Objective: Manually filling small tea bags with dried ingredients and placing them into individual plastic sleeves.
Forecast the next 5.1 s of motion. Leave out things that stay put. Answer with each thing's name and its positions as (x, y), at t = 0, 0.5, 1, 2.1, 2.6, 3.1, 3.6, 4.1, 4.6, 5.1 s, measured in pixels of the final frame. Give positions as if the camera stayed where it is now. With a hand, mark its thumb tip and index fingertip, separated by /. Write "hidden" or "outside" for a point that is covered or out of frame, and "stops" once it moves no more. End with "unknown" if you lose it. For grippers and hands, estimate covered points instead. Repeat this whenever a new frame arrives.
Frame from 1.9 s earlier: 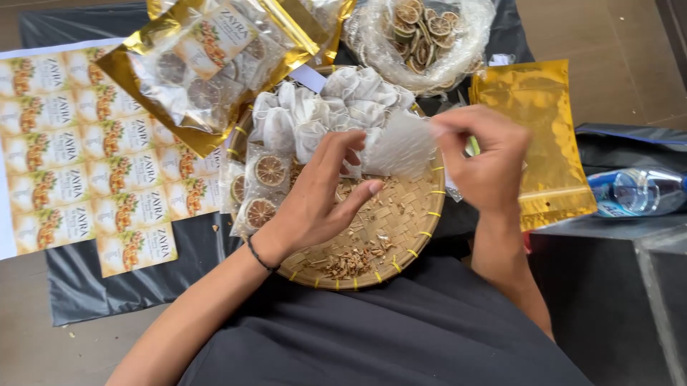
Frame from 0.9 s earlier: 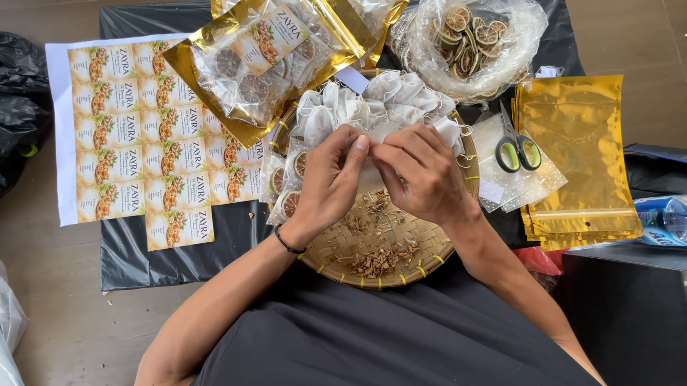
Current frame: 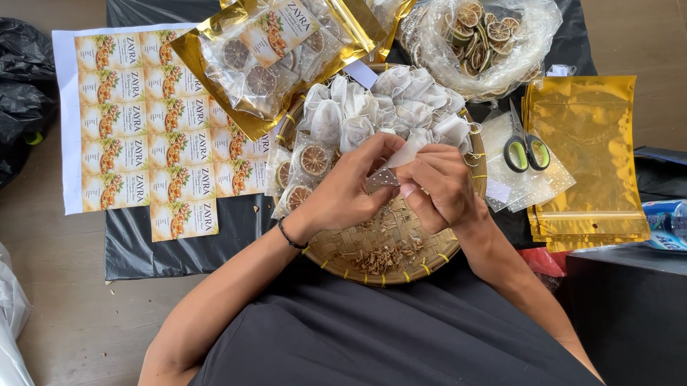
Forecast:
clear dotted plastic sleeve: (393, 165) (387, 162) (386, 163) (382, 151) (384, 151) (384, 150) (382, 153) (389, 164) stops
white filled tea bag: hidden hidden hidden hidden (420, 148) (430, 127) (424, 149) (451, 154) (422, 143) (439, 132)
left hand: (395, 185)/(408, 148) (393, 191)/(400, 164) (389, 186)/(394, 166) (402, 174)/(392, 147) (403, 175)/(397, 144) (404, 170)/(395, 140) (407, 175)/(398, 144) (407, 184)/(412, 152) (407, 173)/(414, 146) (390, 181)/(404, 153)
right hand: (406, 180)/(399, 186) (390, 184)/(383, 185) (389, 183)/(386, 188) (426, 163)/(430, 142) (424, 161)/(422, 144) (448, 130)/(442, 124) (447, 143)/(454, 135) (478, 138)/(493, 134) (447, 140)/(463, 138) (469, 133)/(481, 134)

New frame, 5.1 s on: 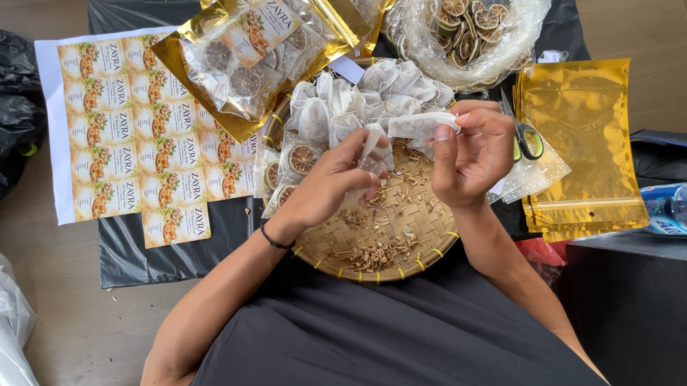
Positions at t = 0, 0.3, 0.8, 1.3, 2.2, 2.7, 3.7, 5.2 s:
clear dotted plastic sleeve: (369, 159) (366, 167) (350, 206) (354, 207) (374, 162) (369, 160) stops
white filled tea bag: (421, 125) (427, 120) (426, 126) (425, 131) (387, 154) (374, 162) (371, 167) (367, 168)
left hand: (374, 177)/(389, 148) (375, 187)/(365, 151) (375, 206)/(358, 180) (385, 205)/(365, 176) (390, 193)/(391, 142) (389, 188)/(390, 143) (383, 183)/(399, 139) (382, 189)/(389, 175)
right hand: (450, 125)/(463, 125) (460, 122)/(476, 124) (457, 125)/(471, 128) (450, 129)/(468, 131) (409, 143)/(408, 146) (383, 149)/(391, 150) (384, 158)/(380, 164) (486, 45)/(478, 3)

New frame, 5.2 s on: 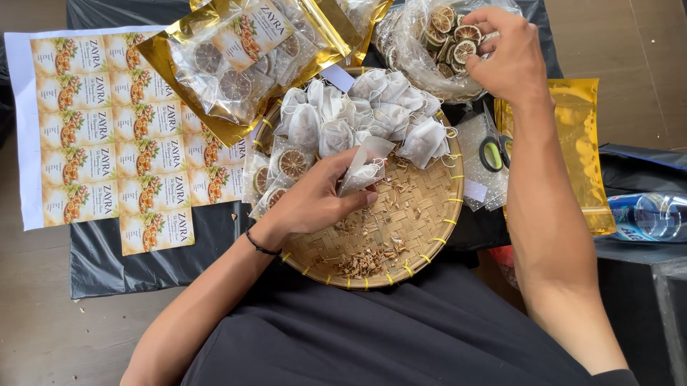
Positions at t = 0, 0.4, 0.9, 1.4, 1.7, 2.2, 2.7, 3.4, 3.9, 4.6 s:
dried citrus slice: (468, 35) (468, 35) (468, 40) (465, 39) (479, 26) hidden hidden hidden hidden hidden
dried citrus slice: hidden hidden hidden hidden hidden (470, 27) (477, 27) (485, 27) (480, 20) (477, 25)
right hand: (473, 60)/(466, 21) (466, 52)/(469, 25) (452, 51)/(452, 29) (477, 41)/(465, 37) (488, 17)/(484, 14) (482, 54)/(464, 14) (477, 32)/(474, 28) (488, 32)/(482, 11) (476, 35)/(473, 39) (482, 20)/(479, 11)

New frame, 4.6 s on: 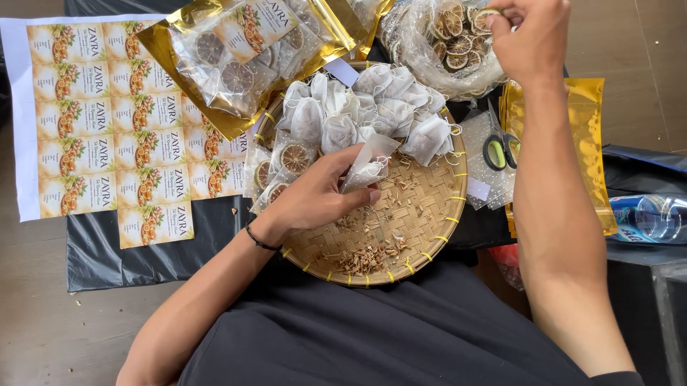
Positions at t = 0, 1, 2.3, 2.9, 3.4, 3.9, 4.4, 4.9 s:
dried citrus slice: (486, 20) (382, 150) hidden hidden hidden hidden hidden hidden
left hand: (378, 192)/(378, 186) (379, 187)/(396, 159) (375, 188)/(395, 159) (382, 188)/(397, 161) (379, 191)/(399, 161) (385, 174)/(402, 164) (377, 155)/(407, 141) (382, 161)/(416, 132)
right hand: (491, 15)/(488, 7) (381, 152)/(392, 151) (372, 171)/(371, 172) (379, 174)/(383, 181) (381, 171)/(380, 182) (386, 171)/(372, 160) (391, 160)/(395, 143) (392, 159)/(398, 155)

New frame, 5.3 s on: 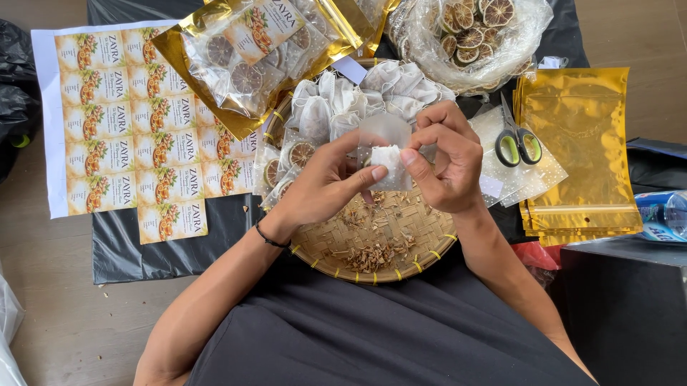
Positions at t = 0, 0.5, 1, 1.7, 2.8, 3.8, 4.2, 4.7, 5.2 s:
clear dotted plastic sleeve: (385, 154) (384, 154) (380, 160) (379, 162) (380, 154) (382, 163) (384, 169) stops
left hand: (379, 171)/(392, 147) (385, 165)/(394, 140) (379, 158)/(382, 155) (370, 153)/(370, 157) (375, 150)/(372, 146) (371, 143)/(370, 149) (370, 147)/(377, 141) (368, 153)/(376, 153) (362, 152)/(372, 159)
right hand: (405, 150)/(413, 153) (391, 162)/(382, 139) (382, 166)/(380, 159) (387, 163)/(382, 153) (395, 143)/(394, 150) (403, 142)/(400, 139) (404, 141)/(404, 143) (411, 143)/(406, 150) (417, 143)/(408, 156)

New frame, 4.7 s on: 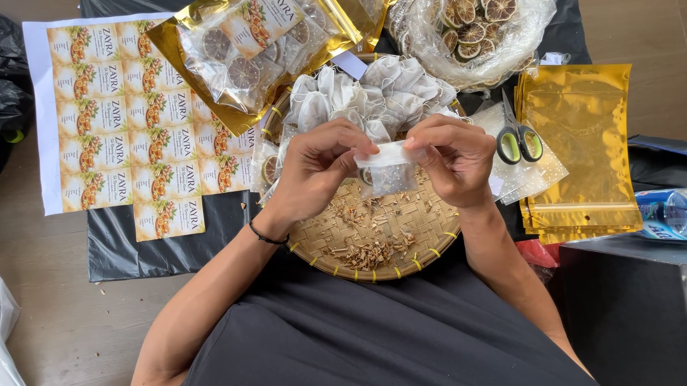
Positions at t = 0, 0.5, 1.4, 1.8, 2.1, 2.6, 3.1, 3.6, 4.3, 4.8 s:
left hand: (368, 150)/(376, 150) (362, 149)/(372, 156) (366, 153)/(375, 163) (362, 154)/(373, 163) (359, 161)/(369, 162) (373, 160)/(373, 157) (369, 156)/(371, 156) (371, 163)/(377, 136) (379, 165)/(381, 148) (383, 168)/(383, 149)
right hand: (411, 140)/(407, 147) (418, 140)/(409, 154) (418, 141)/(411, 157) (416, 141)/(409, 155) (430, 157)/(414, 156) (408, 150)/(414, 155) (395, 155)/(398, 157) (395, 156)/(406, 164) (390, 160)/(400, 169) (405, 142)/(413, 159)

